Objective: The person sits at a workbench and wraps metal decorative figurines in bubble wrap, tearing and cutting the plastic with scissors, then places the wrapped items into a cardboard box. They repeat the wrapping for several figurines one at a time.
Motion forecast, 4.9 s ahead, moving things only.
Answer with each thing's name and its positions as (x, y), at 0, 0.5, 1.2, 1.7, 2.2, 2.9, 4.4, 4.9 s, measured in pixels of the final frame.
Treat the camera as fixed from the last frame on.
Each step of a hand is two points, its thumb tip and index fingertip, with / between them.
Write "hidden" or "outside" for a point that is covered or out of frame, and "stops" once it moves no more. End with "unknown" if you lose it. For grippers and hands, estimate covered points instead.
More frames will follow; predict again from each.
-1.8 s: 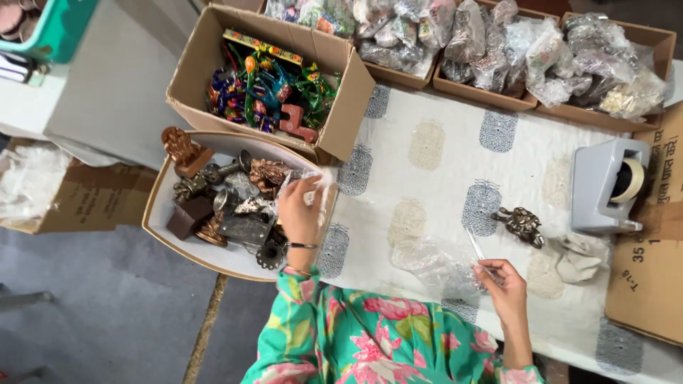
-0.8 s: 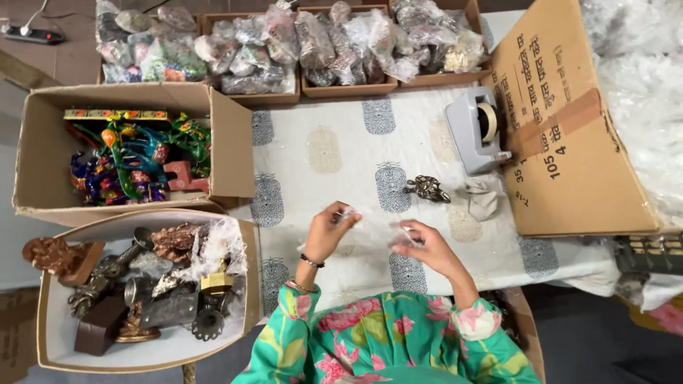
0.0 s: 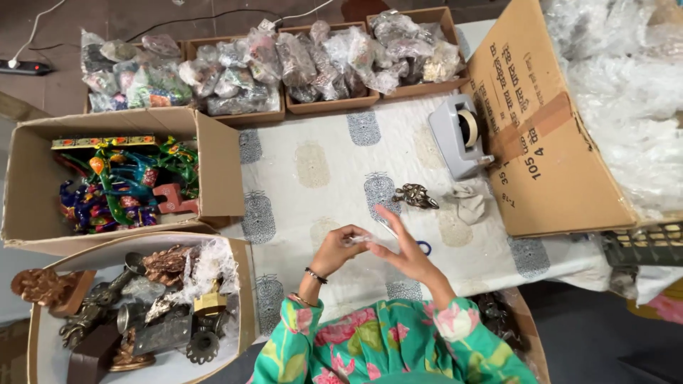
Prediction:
clear bubble wrap sheet: (368, 245) (374, 240) (381, 244) (393, 247) (385, 261) (415, 287) (439, 271) (429, 276)
left hand: (367, 246)/(365, 238) (361, 243)/(354, 223) (371, 247)/(364, 230) (378, 254)/(370, 231) (370, 238)/(362, 233) (398, 267)/(393, 236) (427, 235)/(422, 231) (400, 230)/(394, 232)
right hand: (372, 247)/(378, 208) (394, 224)/(390, 213) (394, 235)/(392, 233) (409, 238)/(407, 236) (413, 250)/(425, 243) (423, 248)/(417, 243) (427, 242)/(419, 244) (418, 243)/(410, 246)

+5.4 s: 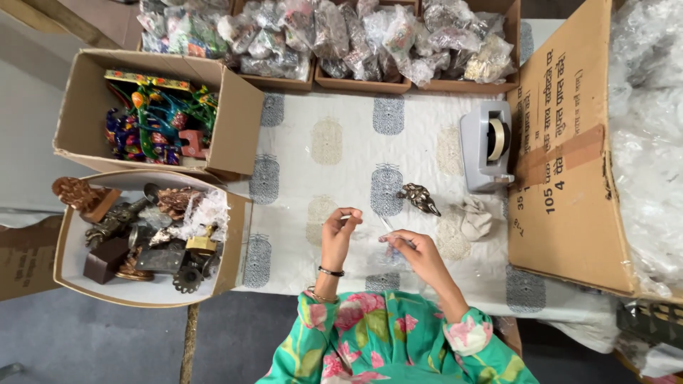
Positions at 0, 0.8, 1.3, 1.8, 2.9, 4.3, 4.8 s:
clear bubble wrap sheet: (395, 256) (403, 247) (400, 248) (398, 255) (379, 248) (375, 260) (374, 260)
left hand: (352, 213)/(353, 213) (372, 230)/(374, 220) (374, 231)/(375, 220) (373, 232)/(375, 226) (364, 217)/(365, 208) (361, 229)/(349, 227) (379, 225)/(376, 214)
right hand: (391, 240)/(384, 240) (395, 238)/(395, 231) (392, 236)/(390, 229) (392, 239)/(387, 233) (389, 240)/(390, 238) (383, 236)/(383, 234) (381, 239)/(378, 236)

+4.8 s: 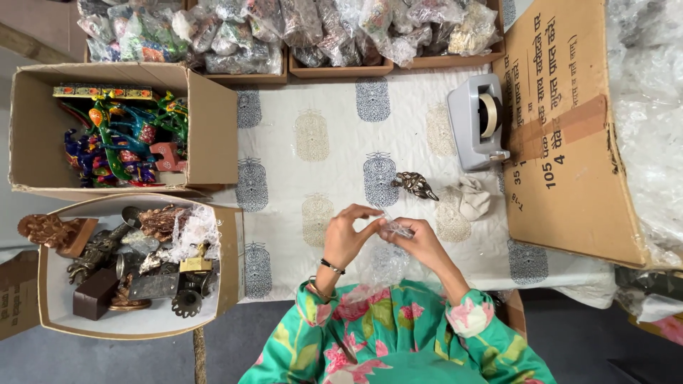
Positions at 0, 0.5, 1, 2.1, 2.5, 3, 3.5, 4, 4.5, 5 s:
clear bubble wrap sheet: (382, 258) (376, 250) (374, 243) (370, 239) (369, 235) (364, 226) (377, 239) (382, 240) (383, 241) (388, 237)
left hand: (384, 223)/(378, 211) (365, 208)/(363, 209) (359, 210)/(360, 210) (353, 215)/(359, 216) (349, 213)/(352, 198) (374, 226)/(367, 202) (365, 219)/(359, 202) (362, 221)/(350, 212) (353, 213)/(348, 195) (386, 217)/(383, 213)
right hand: (386, 235)/(382, 232) (391, 226)/(387, 224) (385, 232)/(382, 219) (392, 237)/(385, 230) (397, 222)/(394, 212) (413, 223)/(401, 201) (397, 225)/(391, 209) (400, 215)/(395, 206) (408, 210)/(406, 203) (399, 218)/(397, 204)

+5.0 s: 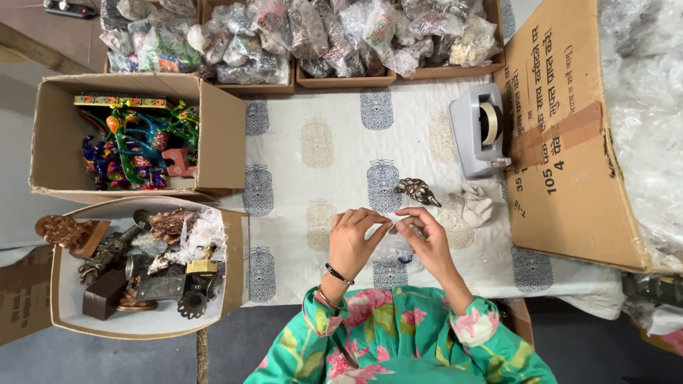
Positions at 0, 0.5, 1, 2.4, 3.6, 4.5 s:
clear bubble wrap sheet: (388, 245) (387, 245) (377, 234) (391, 263) (335, 265) (339, 259)
left hand: (387, 226)/(384, 222) (381, 224)/(380, 220) (337, 206)/(336, 205) (383, 235)/(381, 236) (325, 233)/(331, 229) (334, 243)/(338, 235)
right hand: (400, 227)/(398, 213) (389, 232)/(389, 221) (404, 223)/(413, 213) (397, 249)/(395, 248) (388, 250)/(398, 242) (400, 273)/(408, 254)

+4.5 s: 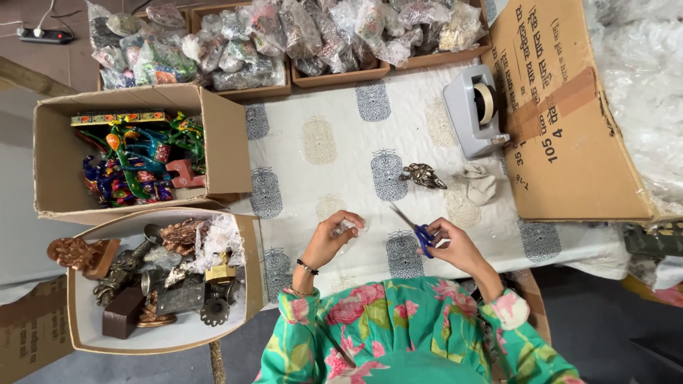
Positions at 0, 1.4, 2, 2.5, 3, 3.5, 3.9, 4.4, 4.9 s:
blue-handled scissors: (416, 230) (408, 241) (404, 245) stops
clear bubble wrap sheet: (363, 245) (371, 249) (373, 255) stops
left hand: (356, 231)/(358, 222) (372, 243)/(376, 212) (374, 249)/(379, 206) (377, 249)/(380, 207) (381, 252)/(385, 211) (377, 249)/(380, 214) (370, 229)/(372, 213) (372, 236)/(376, 221) (366, 224)/(376, 222)
right hand: (422, 253)/(427, 235) (420, 254)/(424, 247) (420, 261)/(424, 245) (420, 258)/(425, 247) (414, 268)/(426, 252) (421, 258)/(426, 247) (420, 256)/(425, 247) (414, 267)/(425, 248) (414, 268)/(423, 248)

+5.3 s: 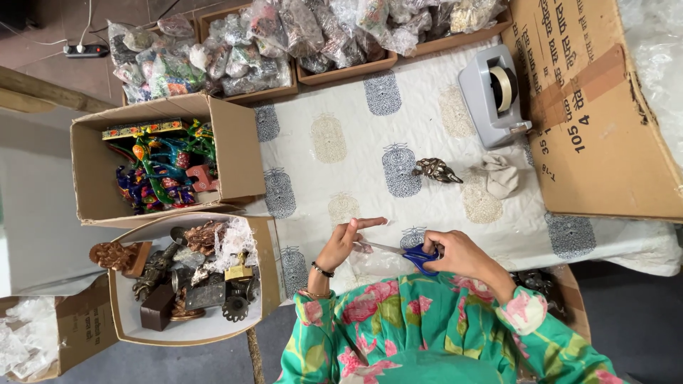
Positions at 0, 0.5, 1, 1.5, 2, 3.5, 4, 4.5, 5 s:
blue-handled scissors: (407, 253) (412, 248) (411, 257) (410, 261) (421, 225) (441, 210) (460, 216) (466, 211) (448, 218)
clear bubble wrap sheet: (380, 259) (381, 257) (380, 261) (382, 263) (392, 259) (350, 242) (350, 242) (350, 242) (352, 230)
left hand: (356, 217)/(380, 222) (369, 240)/(370, 216) (374, 246)/(377, 222) (374, 253)/(379, 225) (374, 249)/(377, 225) (211, 256)/(206, 254) (221, 247)/(201, 241) (219, 241)/(214, 244) (225, 241)/(220, 247)
right hand: (427, 267)/(429, 251) (429, 263)/(433, 252) (420, 277)/(431, 262) (421, 281)/(432, 269) (423, 246)/(437, 239) (449, 220)/(455, 212) (463, 224)/(474, 220) (467, 229)/(481, 216) (386, 232)/(388, 206)

